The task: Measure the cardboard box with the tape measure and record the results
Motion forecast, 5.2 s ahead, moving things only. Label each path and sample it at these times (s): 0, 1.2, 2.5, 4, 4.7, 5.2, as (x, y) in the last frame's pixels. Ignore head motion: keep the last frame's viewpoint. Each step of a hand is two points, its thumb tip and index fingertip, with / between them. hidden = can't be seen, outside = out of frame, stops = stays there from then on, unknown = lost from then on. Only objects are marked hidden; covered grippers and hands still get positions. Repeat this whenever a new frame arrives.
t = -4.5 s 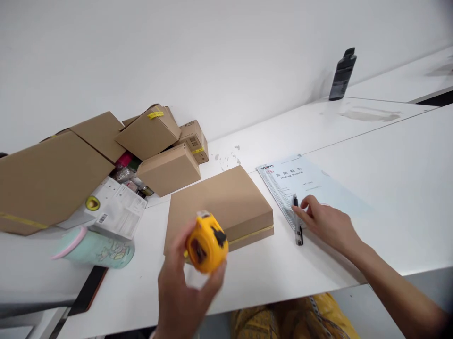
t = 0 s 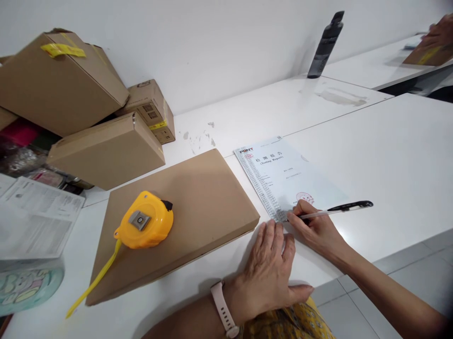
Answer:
yellow tape measure: (145, 220) (145, 220) (145, 220) (145, 220) (156, 214) (202, 329)
black and clear pen: (327, 212) (331, 211) (330, 211) (321, 223) (367, 269) (367, 269)
left hand: (317, 293)/(290, 236) (317, 293)/(290, 236) (317, 292)/(290, 235) (319, 295)/(293, 237) (173, 214)/(151, 191) outside/(199, 266)
right hand: (287, 213)/(299, 223) (288, 210)/(299, 221) (288, 210)/(300, 221) (304, 201)/(290, 186) (296, 193)/(289, 184) (298, 254)/(275, 240)

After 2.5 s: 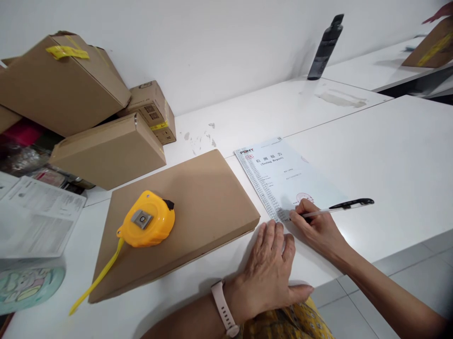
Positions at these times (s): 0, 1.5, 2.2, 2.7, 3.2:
yellow tape measure: (147, 219) (147, 219) (158, 213) (204, 324) outside
black and clear pen: (329, 210) (320, 222) (364, 266) stops
left hand: (317, 292)/(290, 236) (319, 294)/(293, 237) (175, 213)/(153, 191) outside/(201, 265) outside/(107, 274)
right hand: (288, 210)/(300, 221) (304, 201)/(290, 187) (296, 194)/(289, 185) (298, 254)/(275, 239) (286, 313)/(280, 301)

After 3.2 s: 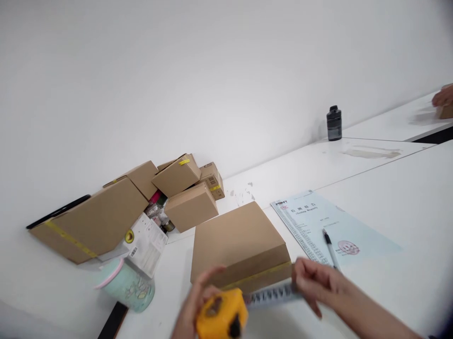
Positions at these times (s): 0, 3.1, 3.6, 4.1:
yellow tape measure: (222, 315) hidden hidden (197, 319)
plain cardboard box with yellow tape stripe: (239, 247) (239, 247) (239, 247) (252, 249)
right hand: (292, 270)/(302, 289) (227, 216)/(232, 217) (259, 196)/(258, 198) (271, 222)/(268, 211)

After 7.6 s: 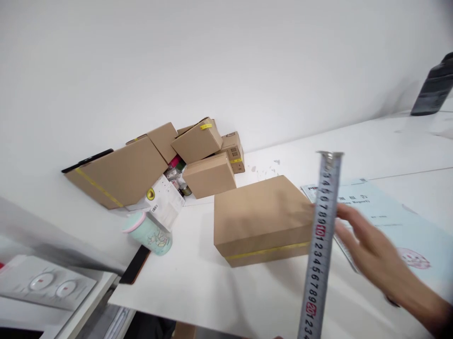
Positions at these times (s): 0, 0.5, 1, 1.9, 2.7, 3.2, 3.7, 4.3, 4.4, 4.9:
yellow tape measure: hidden hidden (256, 305) (229, 206) stops
black and clear pen: (391, 288) (391, 288) (391, 288) (451, 197) (388, 204) (391, 211) (395, 216) (387, 217) stops
light blue testing report paper: (382, 229) (382, 229) (382, 229) (382, 229) (449, 308) outside (445, 316) stops

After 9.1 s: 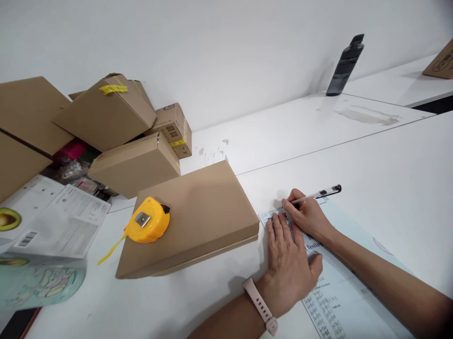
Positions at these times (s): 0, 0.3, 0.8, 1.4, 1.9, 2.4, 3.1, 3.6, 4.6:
yellow tape measure: (148, 220) (148, 220) (148, 220) (148, 220) (148, 220) (148, 220) (148, 220) (159, 209) outside
black and clear pen: (311, 198) (310, 198) (310, 197) (311, 197) (313, 197) (313, 195) (300, 214) (297, 210) (297, 210)
left hand: (322, 252)/(292, 219) (322, 252)/(292, 220) (322, 252)/(292, 219) (322, 252)/(292, 220) (322, 252)/(292, 220) (323, 253)/(292, 220) (321, 252)/(298, 225) (181, 203)/(154, 186) outside/(202, 326)
right hand: (282, 201)/(290, 207) (282, 201)/(291, 207) (283, 201)/(291, 207) (283, 200)/(292, 206) (285, 200)/(293, 206) (285, 201)/(294, 207) (303, 198)/(285, 189) (303, 189)/(291, 182) outside

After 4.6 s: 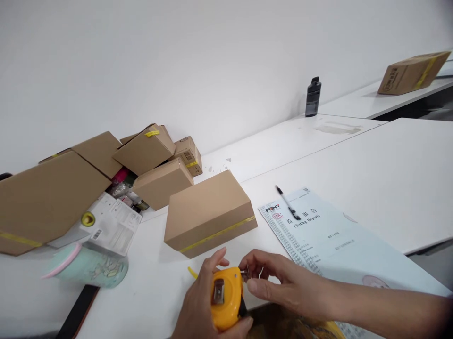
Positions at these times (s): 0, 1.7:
yellow tape measure: (226, 298) (157, 219)
left hand: (231, 312)/(221, 253) (163, 209)/(168, 210)
right hand: (244, 284)/(240, 278) (234, 179)/(234, 189)

